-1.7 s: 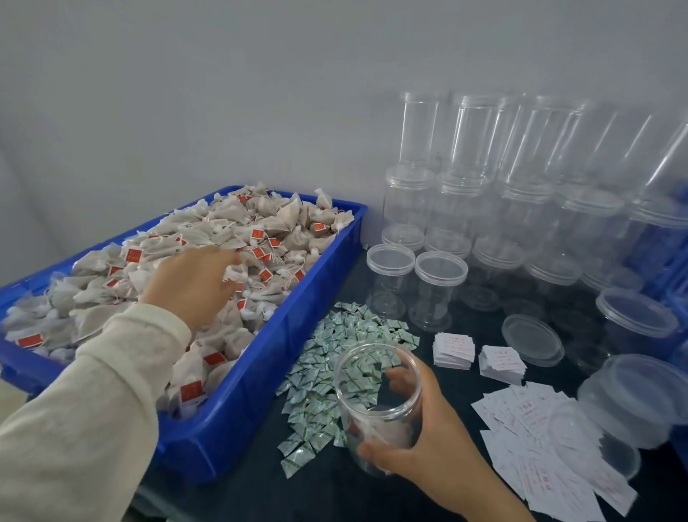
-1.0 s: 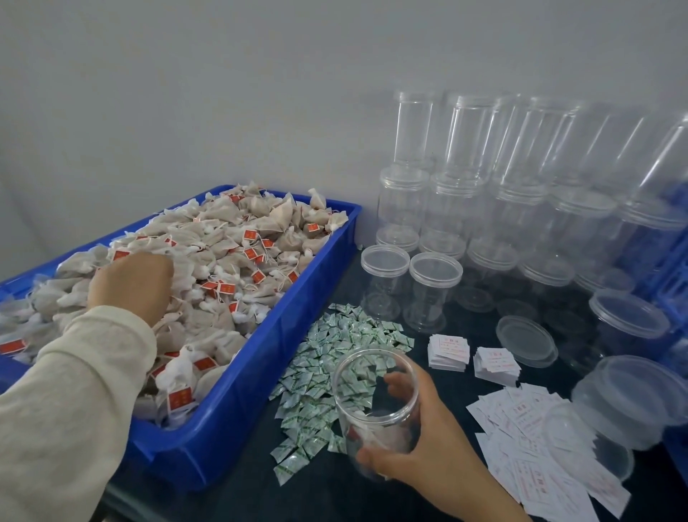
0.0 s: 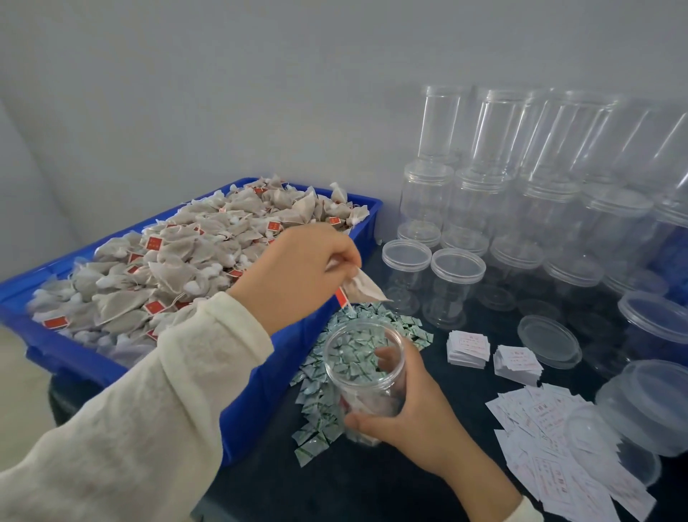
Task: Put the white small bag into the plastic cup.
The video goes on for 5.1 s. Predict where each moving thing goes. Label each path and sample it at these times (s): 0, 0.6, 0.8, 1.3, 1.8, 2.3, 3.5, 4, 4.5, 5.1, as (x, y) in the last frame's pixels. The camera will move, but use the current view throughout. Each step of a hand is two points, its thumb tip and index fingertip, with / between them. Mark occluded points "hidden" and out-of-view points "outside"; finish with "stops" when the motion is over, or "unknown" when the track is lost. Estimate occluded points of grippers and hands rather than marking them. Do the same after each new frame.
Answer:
clear plastic cup: (367, 380) (359, 384) (359, 380) (350, 378) (356, 385) (362, 387) (377, 383) (364, 383) (367, 389) (367, 390)
small white cloth bag: (361, 286) (364, 364) (362, 391) (350, 390) (358, 395) (364, 398) hidden hidden hidden hidden
small white cloth bag: hidden hidden hidden hidden hidden (244, 295) (389, 373) (371, 396) (373, 405) (373, 406)
left hand: (352, 261)/(357, 266) (371, 339)/(383, 345) (371, 358)/(379, 375) (310, 269)/(320, 266) (237, 329)/(228, 329) (241, 285)/(235, 292) (380, 354)/(378, 363) (369, 302)/(380, 305) (212, 351)/(218, 338) (222, 341)/(230, 342)
right hand: (341, 428)/(374, 328) (326, 423)/(358, 326) (325, 420)/(358, 316) (325, 432)/(364, 324) (332, 435)/(368, 330) (339, 438)/(375, 333) (342, 427)/(383, 319) (340, 436)/(370, 333) (347, 443)/(376, 343) (345, 446)/(375, 339)

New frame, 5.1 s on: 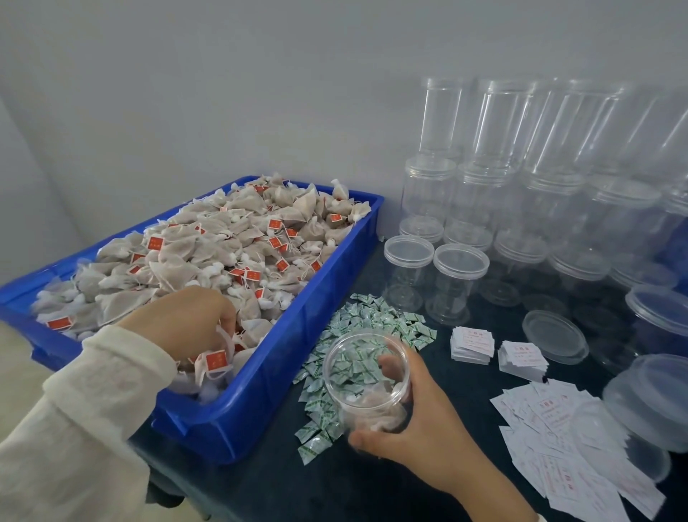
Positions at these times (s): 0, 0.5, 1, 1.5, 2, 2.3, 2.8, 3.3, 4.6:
clear plastic cup: (369, 389) (369, 391) (373, 388) (382, 388) (382, 391) (383, 387) (371, 384) (373, 385) (378, 386)
small white cloth bag: (216, 358) (232, 300) (371, 330) (387, 388) (391, 396) (393, 391) (370, 382) (368, 382) (375, 383)
small white cloth bag: hidden hidden hidden hidden hidden hidden hidden (256, 331) (306, 232)
left hand: (223, 340)/(231, 342) (229, 281)/(233, 287) (370, 325)/(365, 328) (369, 347)/(375, 361) (374, 374)/(390, 355) (408, 354)/(401, 351) (242, 318)/(250, 310) (261, 328)/(250, 333) (285, 211)/(281, 219)

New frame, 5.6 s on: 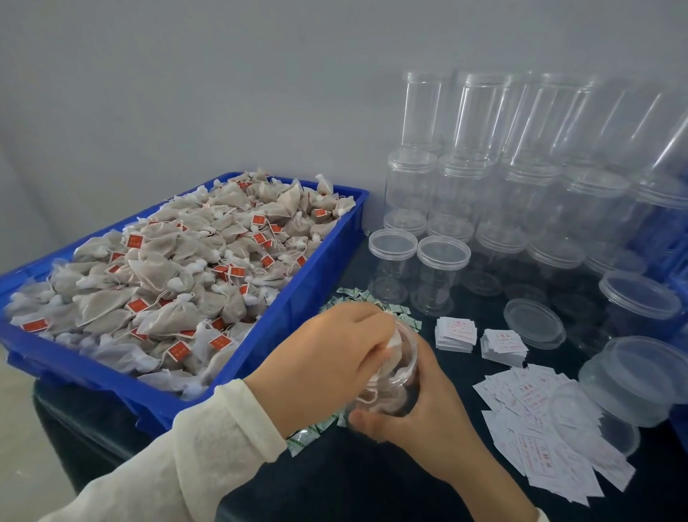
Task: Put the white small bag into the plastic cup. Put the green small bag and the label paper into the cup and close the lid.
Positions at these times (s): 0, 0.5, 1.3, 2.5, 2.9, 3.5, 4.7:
clear plastic cup: (384, 375) (388, 379) (393, 371) (455, 389) (471, 392) (494, 396) (568, 411)
small white cloth bag: (388, 358) (390, 399) hidden (449, 387) (465, 405) (486, 393) (559, 404)
small green sachet: hidden hidden hidden (396, 314) (479, 391) (505, 404) (583, 424)
left hand: (390, 341)/(376, 350) (415, 363)/(410, 362) (436, 398)/(459, 323) (397, 310)/(399, 314) (481, 368)/(485, 364) (495, 294)/(501, 299) (502, 330)/(490, 341)
right hand: (354, 421)/(376, 329) (348, 428)/(372, 336) (365, 429)/(384, 338) (430, 445)/(461, 346) (436, 442)/(471, 343) (467, 454)/(506, 356) (531, 467)/(589, 370)

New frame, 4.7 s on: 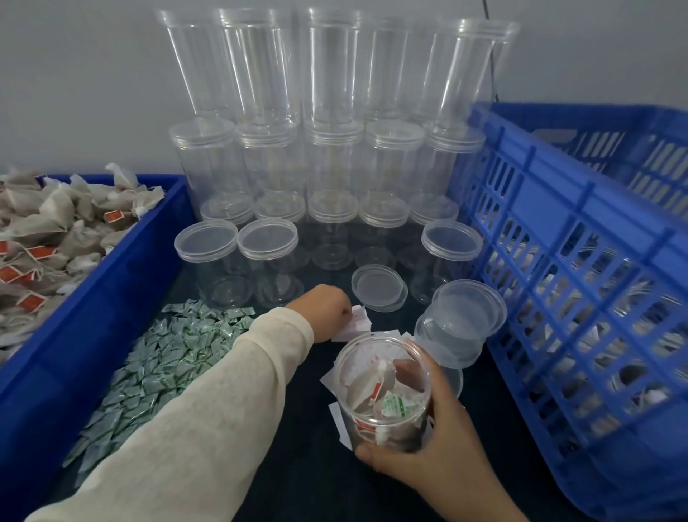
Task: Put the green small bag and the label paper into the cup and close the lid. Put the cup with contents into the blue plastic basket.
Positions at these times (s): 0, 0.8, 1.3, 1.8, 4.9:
clear plastic cup: (384, 394) (377, 387) (374, 401) (357, 398) hidden
small white cloth bag: (375, 390) hidden hidden (341, 387) hidden
white paper label: (354, 319) (388, 386) (391, 426) (355, 419) hidden
left hand: (344, 307)/(337, 321) (335, 408)/(348, 409) (409, 505)/(377, 435) (403, 493)/(362, 356) unknown
right hand: (353, 474)/(400, 341) (334, 445)/(345, 372) (338, 460)/(352, 356) (316, 474)/(347, 352) unknown

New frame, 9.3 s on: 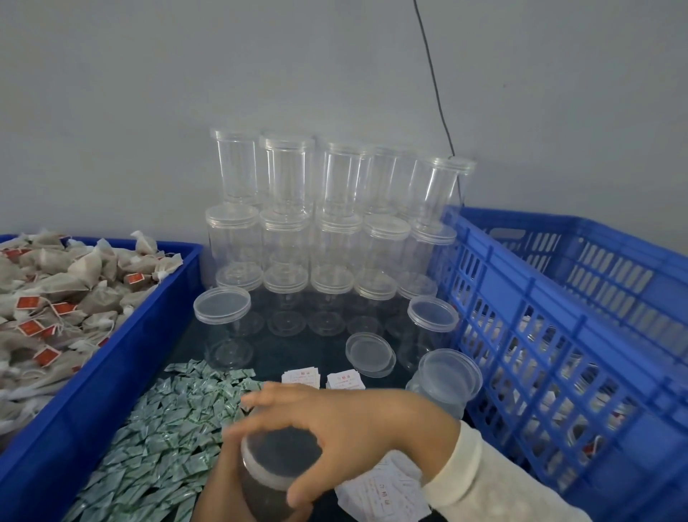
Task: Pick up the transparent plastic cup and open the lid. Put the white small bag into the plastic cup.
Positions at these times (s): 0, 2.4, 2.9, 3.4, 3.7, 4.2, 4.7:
clear plastic cup: hidden hidden (293, 448) (265, 457) (272, 460) (257, 466) (259, 458)
translucent round lid: hidden hidden (307, 413) (424, 291) (382, 323) (364, 340) (360, 345)

